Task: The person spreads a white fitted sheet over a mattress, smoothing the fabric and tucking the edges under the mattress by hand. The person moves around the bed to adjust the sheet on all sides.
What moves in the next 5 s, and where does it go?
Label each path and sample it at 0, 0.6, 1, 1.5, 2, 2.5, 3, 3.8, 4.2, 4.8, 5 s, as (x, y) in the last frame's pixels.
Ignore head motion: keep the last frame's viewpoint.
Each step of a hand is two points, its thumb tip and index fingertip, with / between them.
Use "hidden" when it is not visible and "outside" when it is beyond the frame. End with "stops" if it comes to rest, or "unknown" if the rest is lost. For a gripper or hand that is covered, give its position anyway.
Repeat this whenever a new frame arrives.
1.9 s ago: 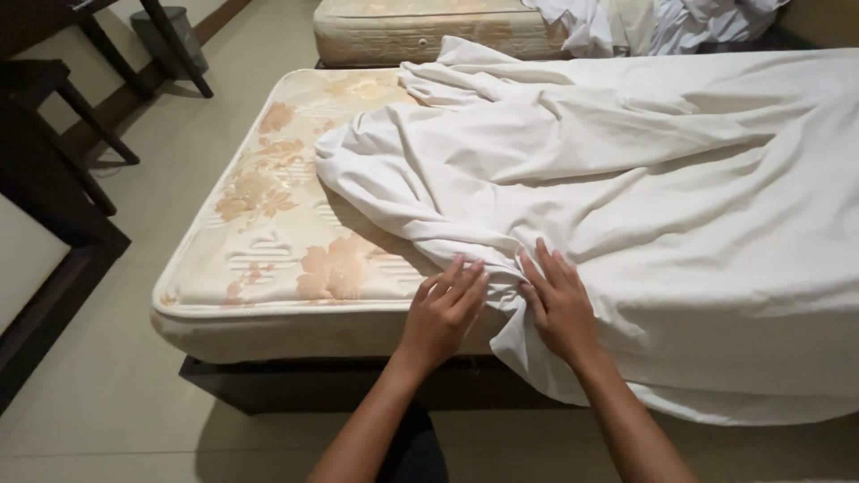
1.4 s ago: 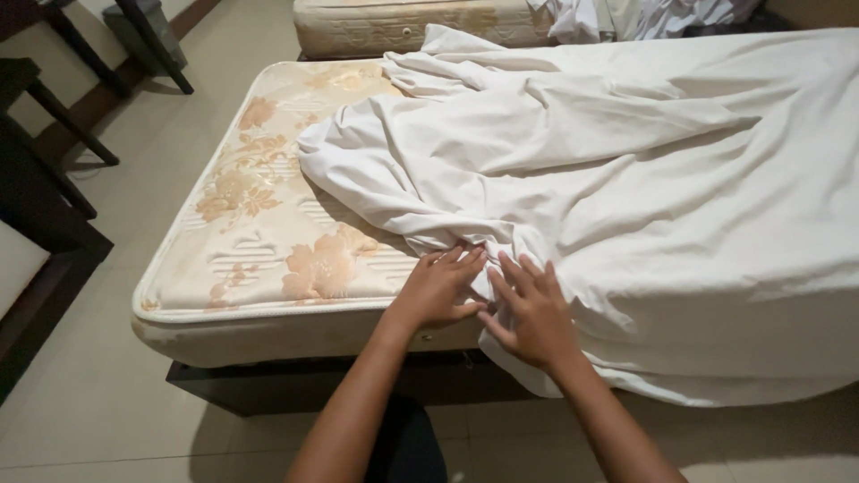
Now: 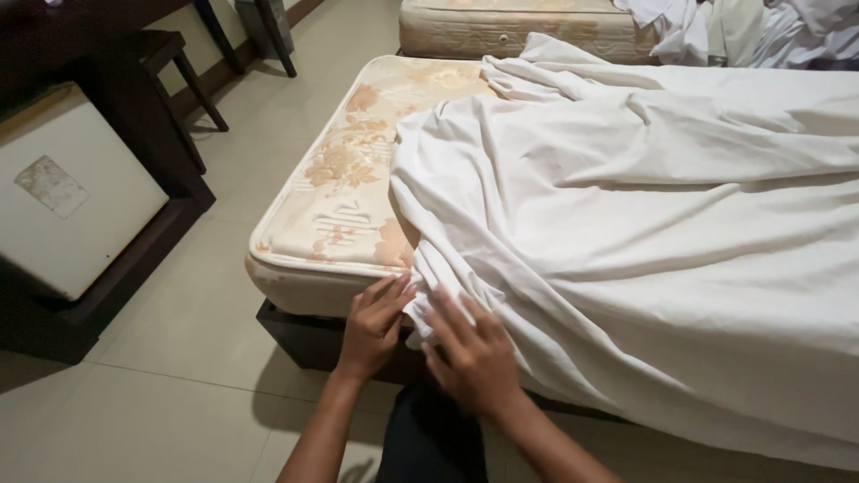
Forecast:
white bed sheet: (658, 228) (675, 214) (683, 215) (648, 219) (591, 223) (552, 233) (593, 222) (678, 207) (685, 205) (692, 213) (689, 213)
left hand: (400, 309)/(414, 288) (500, 248)/(498, 227) (481, 268)/(484, 252) (464, 293)/(469, 260) (389, 298)/(387, 266) (286, 327)/(282, 296) (392, 324)/(389, 275) (618, 306)/(629, 269) (604, 308)/(643, 287) (619, 325)/(644, 318) (635, 328)/(646, 317)
right hand: (426, 345)/(430, 310) (480, 287)/(503, 235) (498, 274)/(503, 250) (484, 305)/(487, 255) (445, 309)/(426, 262) (328, 338)/(311, 299) (423, 317)/(417, 277) (615, 320)/(634, 273) (646, 330)/(669, 290) (667, 335)/(666, 315) (668, 339)/(670, 316)

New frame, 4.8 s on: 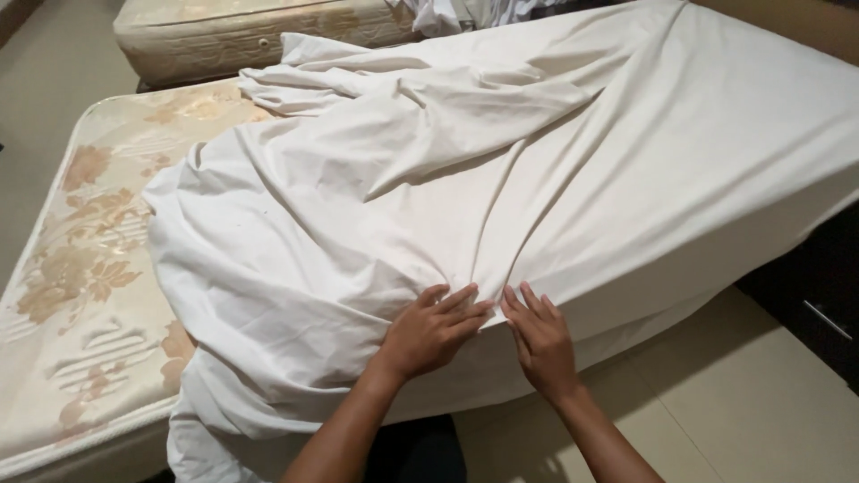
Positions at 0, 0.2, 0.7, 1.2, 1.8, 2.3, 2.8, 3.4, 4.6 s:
white bed sheet: (483, 199) (481, 199) (488, 200) (496, 198) (505, 201) (500, 206) (519, 204) (500, 208) (511, 206)
left hand: (467, 333)/(485, 316) (481, 330)/(486, 314) (534, 320)/(560, 286) (546, 295)/(557, 282) (564, 336)/(576, 326) (571, 313)/(569, 290) (536, 284)/(543, 261) (467, 293)/(448, 251) (470, 289)/(464, 264)
right hand: (509, 320)/(502, 301) (512, 323)/(505, 300) (582, 334)/(591, 296) (586, 334)/(600, 292) (599, 327)/(595, 309) (594, 333)/(591, 317) (588, 320)/(595, 289) (508, 299)/(521, 256) (485, 307)/(469, 274)

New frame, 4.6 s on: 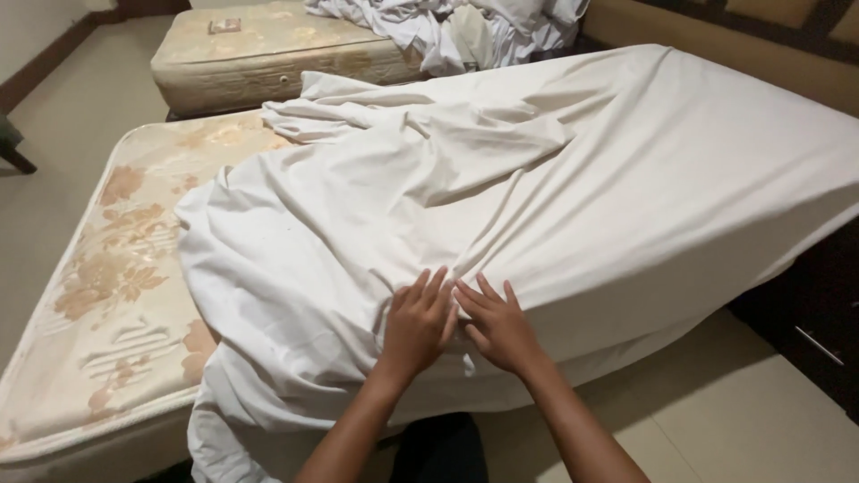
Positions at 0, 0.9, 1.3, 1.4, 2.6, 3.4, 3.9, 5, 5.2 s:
white bed sheet: (490, 231) (480, 222) (480, 220) (480, 221) (481, 180) (492, 145) (487, 141) stops
left hand: (451, 309)/(446, 285) (501, 311)/(487, 272) (498, 304)/(494, 274) (498, 304)/(495, 274) (473, 202)/(474, 162) (480, 163)/(464, 141) (473, 161)/(463, 140) stops
right hand: (469, 328)/(454, 296) (543, 297)/(557, 270) (541, 295)/(558, 269) (540, 296)/(557, 268) (527, 189)/(534, 166) (508, 158)/(510, 137) (507, 155)/(502, 148) (476, 152)/(475, 132) (476, 165)/(474, 148)

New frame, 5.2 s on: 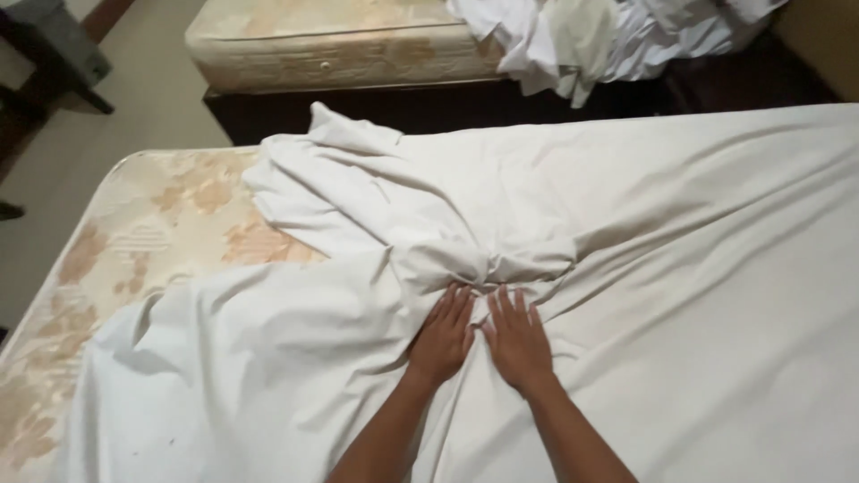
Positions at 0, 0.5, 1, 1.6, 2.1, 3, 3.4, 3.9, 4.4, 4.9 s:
white bed sheet: (517, 298) (497, 308) (472, 316) (463, 316) (451, 314) (404, 317) (375, 320) (377, 325) (442, 319) (460, 319)
left hand: (470, 333)/(468, 298) (408, 299)/(390, 254) (391, 364)/(403, 336) (372, 317)/(360, 279) (360, 334)/(357, 318) (311, 328)/(313, 306) (173, 324)/(166, 296) (203, 343)/(177, 312) (406, 353)/(397, 304) (419, 313)/(416, 295)
right hand: (482, 333)/(492, 299) (482, 336)/(492, 301) (439, 324)/(448, 307) (404, 353)/(411, 317) (387, 352)/(390, 308) (333, 335)/(319, 312) (239, 345)/(230, 303) (238, 367)/(234, 327) (444, 350)/(451, 308) (480, 354)/(499, 315)

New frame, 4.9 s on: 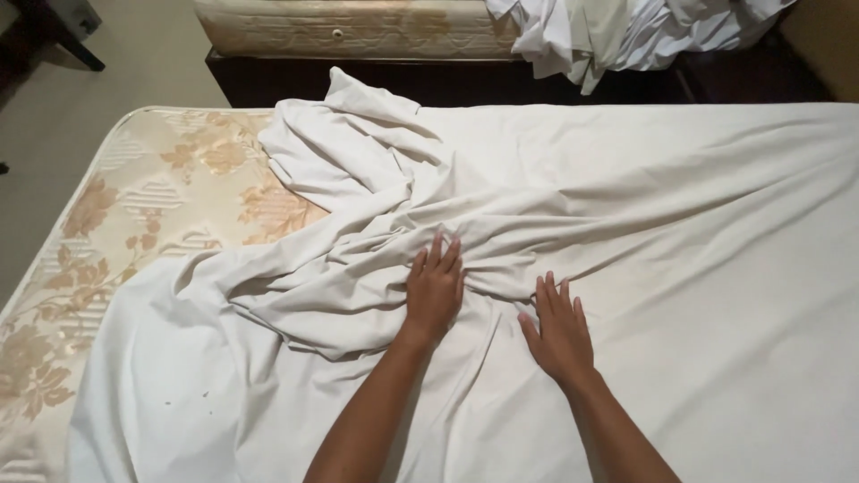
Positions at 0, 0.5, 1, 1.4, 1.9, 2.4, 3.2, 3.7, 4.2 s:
white bed sheet: (503, 282) (506, 284) (518, 295) (551, 296) (559, 293) (564, 293) (571, 293) (589, 291) (603, 289)
left hand: (464, 275)/(460, 258) (459, 278)/(447, 245) (527, 347)/(531, 308) (633, 398)/(634, 351) (638, 393)/(638, 353) (639, 393)/(642, 352) (670, 456)/(680, 430) (750, 475)/(749, 408) (762, 467)/(766, 445)
right hand: (522, 316)/(540, 279) (526, 314)/(526, 286) (521, 347)/(521, 309) (649, 390)/(672, 354) (658, 409)/(675, 363) (673, 423)/(663, 404) (704, 443)/(727, 406) (775, 474)/(822, 448) (784, 480)/(809, 455)

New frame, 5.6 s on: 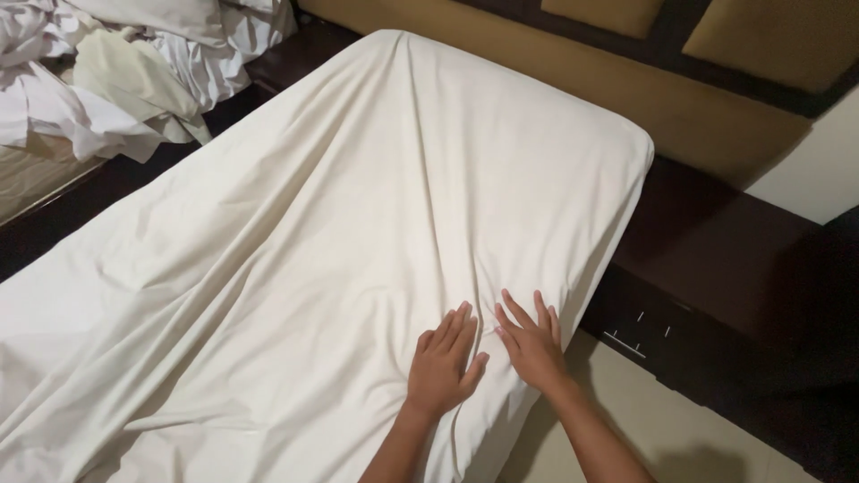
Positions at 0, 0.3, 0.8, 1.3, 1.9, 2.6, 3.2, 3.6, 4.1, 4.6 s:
white bed sheet: (289, 309) (288, 311) (292, 312) (302, 307) (305, 304) (271, 343) (245, 417) (240, 443) outside outside
left hand: (481, 355)/(472, 319) (480, 354)/(471, 318) (531, 369)/(509, 319) (537, 357)/(533, 331) (525, 373)/(518, 340) (480, 390)/(471, 367) (396, 468)/(370, 426) outside/(387, 457) outside outside
right hand: (497, 331)/(495, 307) (502, 329)/(496, 311) (549, 341)/(536, 306) (557, 339)/(542, 320) (559, 351)/(551, 330) (486, 387)/(471, 352) (425, 472)/(422, 416) (429, 470)/(418, 446) outside outside

